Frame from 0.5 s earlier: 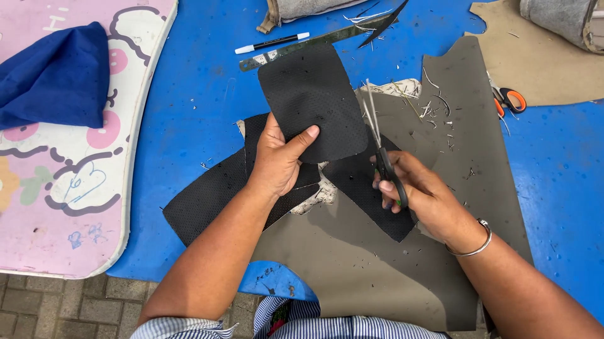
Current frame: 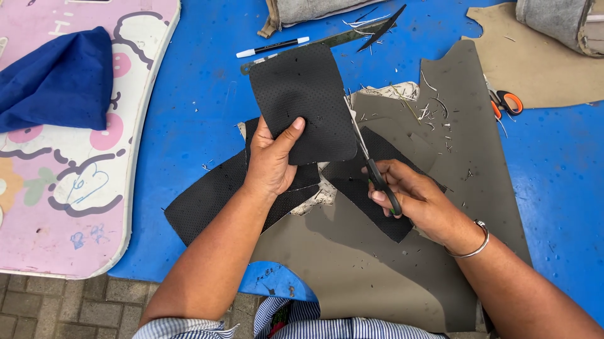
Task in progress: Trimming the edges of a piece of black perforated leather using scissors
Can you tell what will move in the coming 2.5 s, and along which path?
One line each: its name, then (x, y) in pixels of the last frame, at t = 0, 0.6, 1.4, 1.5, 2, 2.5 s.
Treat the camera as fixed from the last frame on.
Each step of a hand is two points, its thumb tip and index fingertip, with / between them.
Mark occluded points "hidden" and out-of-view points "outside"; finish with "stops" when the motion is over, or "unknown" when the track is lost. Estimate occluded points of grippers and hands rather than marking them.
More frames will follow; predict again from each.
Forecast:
black perforated leather piece with rounded corners: (303, 104) (308, 107) (325, 124) (325, 126) (334, 133) (345, 152)
black-handled scissors with green accents: (368, 160) (370, 159) (380, 154) (379, 155) (384, 151) (392, 144)
left hand: (302, 120)/(289, 103) (308, 126)/(301, 110) (329, 138)/(321, 118) (328, 139)/(321, 120) (336, 149)/(331, 127) (346, 161)/(346, 142)
right hand: (374, 195)/(367, 173) (375, 193)/(368, 173) (380, 187)/(375, 168) (380, 188)/(375, 170) (382, 183)/(376, 167) (387, 178)/(385, 161)

